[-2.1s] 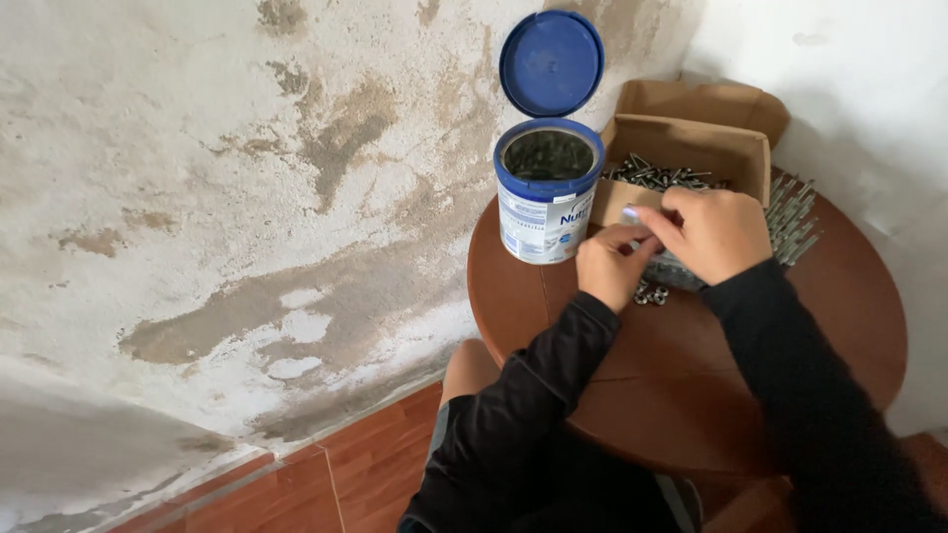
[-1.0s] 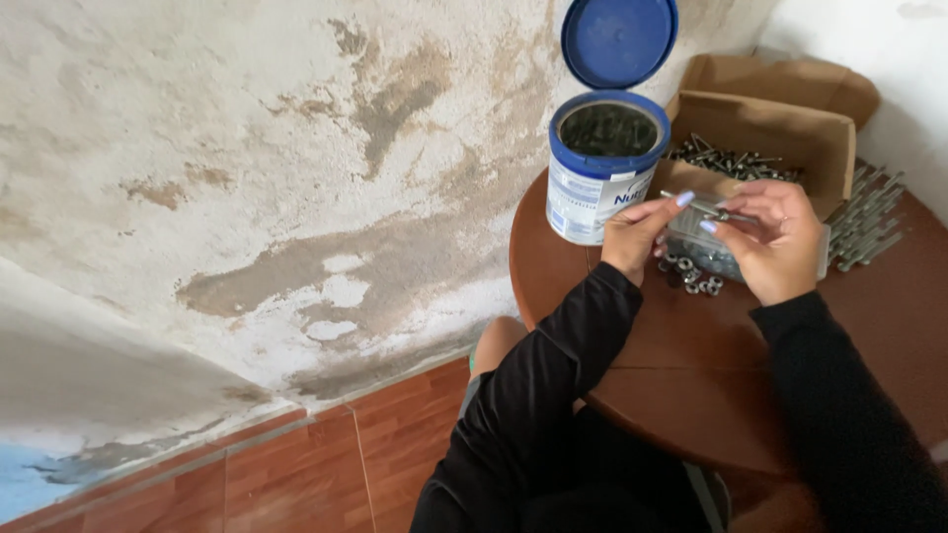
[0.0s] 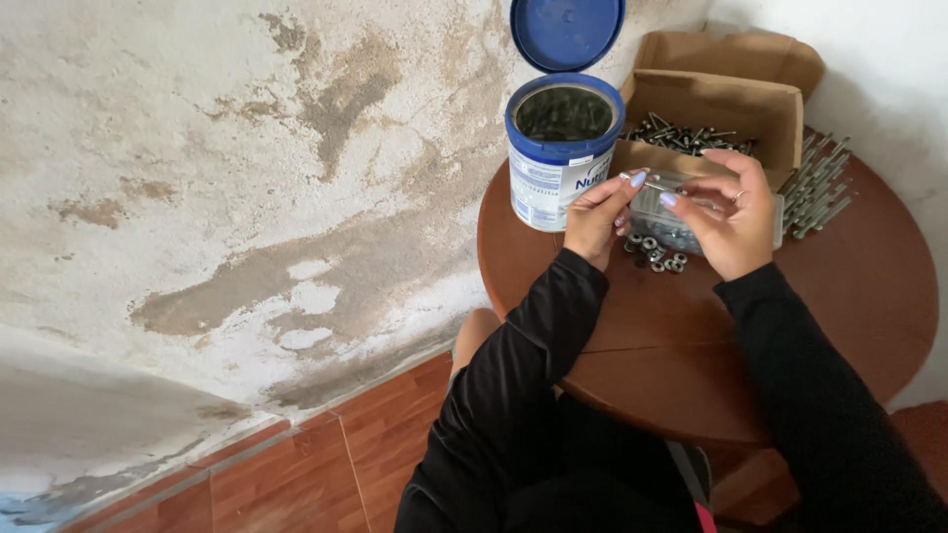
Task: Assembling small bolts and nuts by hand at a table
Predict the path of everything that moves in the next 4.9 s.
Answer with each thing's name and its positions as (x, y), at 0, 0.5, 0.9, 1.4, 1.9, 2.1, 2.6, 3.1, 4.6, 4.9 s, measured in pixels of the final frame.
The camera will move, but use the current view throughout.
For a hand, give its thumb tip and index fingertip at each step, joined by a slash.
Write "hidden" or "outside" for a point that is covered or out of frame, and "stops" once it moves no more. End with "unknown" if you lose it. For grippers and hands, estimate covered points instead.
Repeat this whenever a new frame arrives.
right hand: (668, 202)/(704, 159) (669, 203)/(707, 151) (683, 195)/(701, 155) (671, 207)/(711, 154) (677, 197)/(714, 155) (672, 200)/(716, 152) (674, 201)/(723, 148) (678, 191)/(722, 145) (674, 204)/(727, 151) (671, 203)/(716, 158)

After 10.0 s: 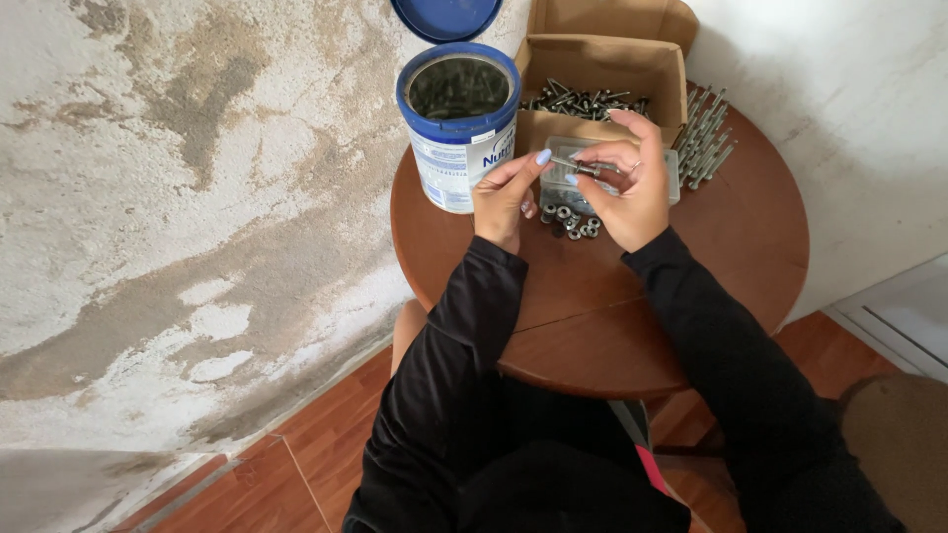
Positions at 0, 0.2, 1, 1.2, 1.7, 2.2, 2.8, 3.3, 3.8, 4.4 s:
right hand: (572, 178)/(617, 111) (572, 180)/(616, 111) (572, 171)/(612, 111) (571, 178)/(615, 111) (570, 174)/(605, 118) (582, 161)/(603, 114) (572, 173)/(608, 114) (575, 172)/(601, 120) (580, 171)/(595, 122) (585, 154)/(574, 182)

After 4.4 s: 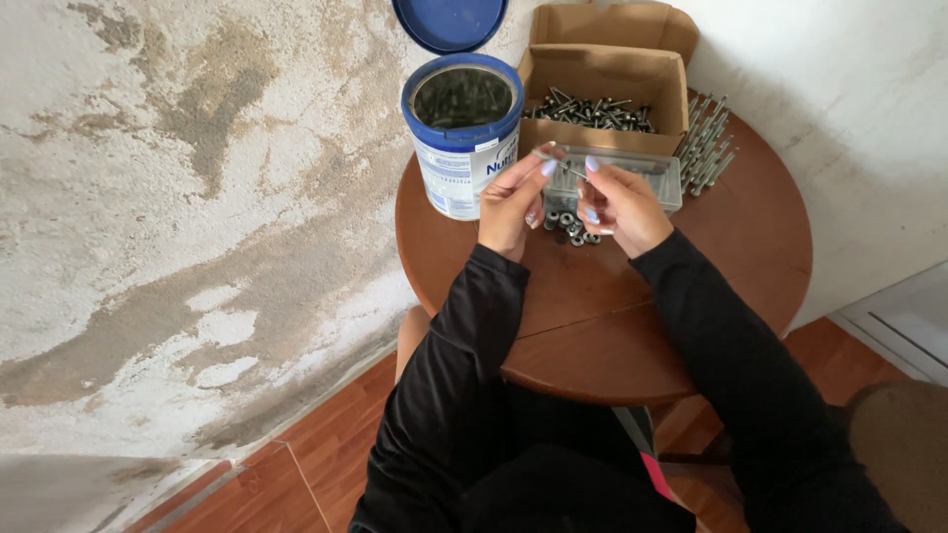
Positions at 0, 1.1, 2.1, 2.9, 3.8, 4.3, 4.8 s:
long silver bolt: (569, 167) (552, 156) (551, 159) (555, 163) (574, 173) (575, 179) (579, 180)
small silver nut: hidden (556, 158) (555, 160) (554, 163) (575, 181) stops
left hand: (551, 166)/(546, 146) (555, 171)/(543, 155) (554, 169)/(541, 155) (552, 171)/(542, 158) (573, 186)/(563, 166) (580, 188)/(568, 164) (577, 190)/(571, 163)
right hand: (587, 161)/(577, 188) (577, 176)/(574, 188) (578, 170)/(570, 186) (568, 187)/(582, 180) (572, 200)/(577, 193) (565, 208)/(580, 198) (582, 200)/(568, 162)

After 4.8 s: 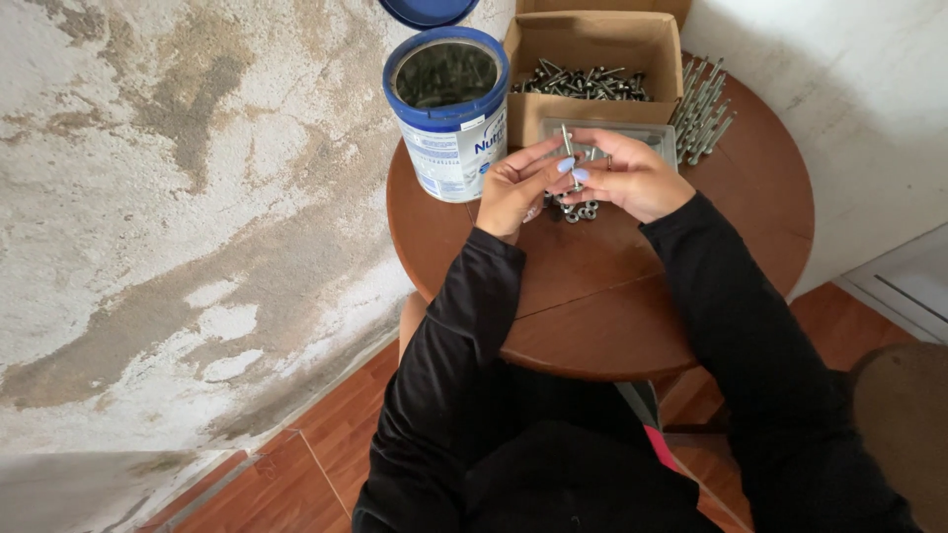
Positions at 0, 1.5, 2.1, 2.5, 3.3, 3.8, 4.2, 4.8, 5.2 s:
right hand: (574, 175)/(558, 136) (576, 187)/(566, 138) (578, 195)/(567, 137) (574, 195)/(572, 130) (574, 199)/(572, 140) (575, 195)/(564, 135) (569, 202)/(567, 143) (572, 200)/(561, 138) (570, 195)/(568, 132)

